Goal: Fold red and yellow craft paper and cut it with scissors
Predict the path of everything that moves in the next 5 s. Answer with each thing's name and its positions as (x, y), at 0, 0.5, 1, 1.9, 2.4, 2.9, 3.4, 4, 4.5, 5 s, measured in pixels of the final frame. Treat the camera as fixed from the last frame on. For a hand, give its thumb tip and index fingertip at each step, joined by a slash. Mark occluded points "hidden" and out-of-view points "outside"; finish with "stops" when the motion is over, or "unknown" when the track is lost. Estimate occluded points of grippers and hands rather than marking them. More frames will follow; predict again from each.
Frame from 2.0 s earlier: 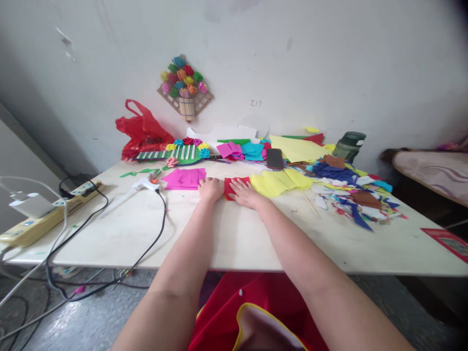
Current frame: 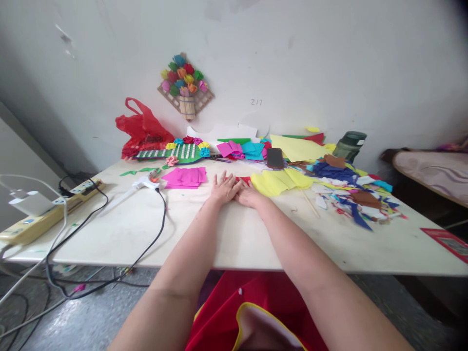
red craft paper: (244, 180) (245, 180) (242, 186) (241, 186) (239, 184) (237, 186) stops
right hand: (229, 194)/(229, 181) (235, 191)/(233, 180) (246, 187)/(246, 179) (245, 180)/(245, 172) (243, 185)/(243, 178) (243, 187)/(244, 179) unknown

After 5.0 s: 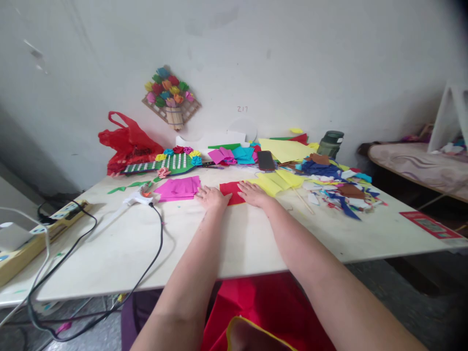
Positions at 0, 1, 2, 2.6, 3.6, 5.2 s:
red craft paper: (232, 192) (233, 190) (232, 190) (232, 191) (235, 186) (240, 184)
left hand: (231, 192)/(212, 188) (231, 192)/(222, 196) (237, 189)/(222, 192) (237, 187)/(221, 188) unknown

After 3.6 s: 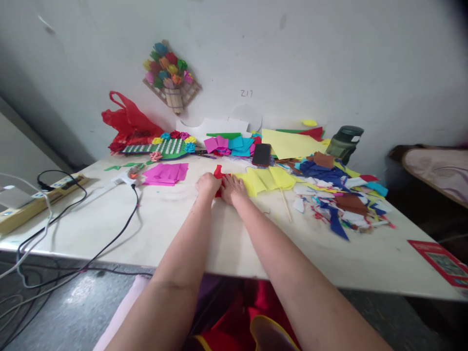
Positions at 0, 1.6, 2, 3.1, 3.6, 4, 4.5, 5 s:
red craft paper: (218, 179) (223, 178) (224, 177) (229, 173) stops
creased yellow craft paper: (268, 179) (268, 179) (268, 179) (268, 179) (268, 179) (269, 179) (254, 181) (251, 174)
right hand: (221, 185)/(224, 177) (223, 186)/(226, 178) (227, 186)/(228, 178) (228, 186)/(229, 178) (228, 186)/(232, 177) (242, 171)/(239, 164) (274, 179)/(279, 177) (271, 169)/(270, 169)

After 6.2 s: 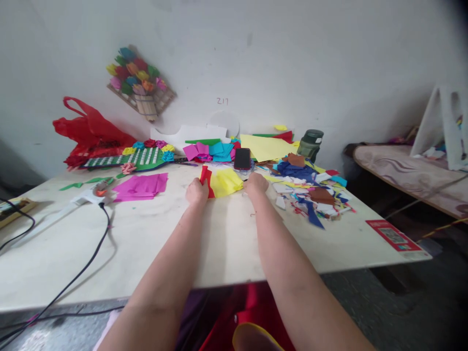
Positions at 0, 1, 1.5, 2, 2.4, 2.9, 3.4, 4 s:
black-handled scissors: (245, 180) (228, 172) (228, 179) (229, 180) (233, 179) (233, 177) (230, 188) (230, 191)
right hand: (245, 183)/(249, 180) (230, 167)/(229, 174) (222, 175)/(224, 179) (221, 176)/(225, 176) (227, 174)/(230, 174) (227, 174)/(229, 175) (228, 185)/(227, 195) (230, 187)/(230, 201)

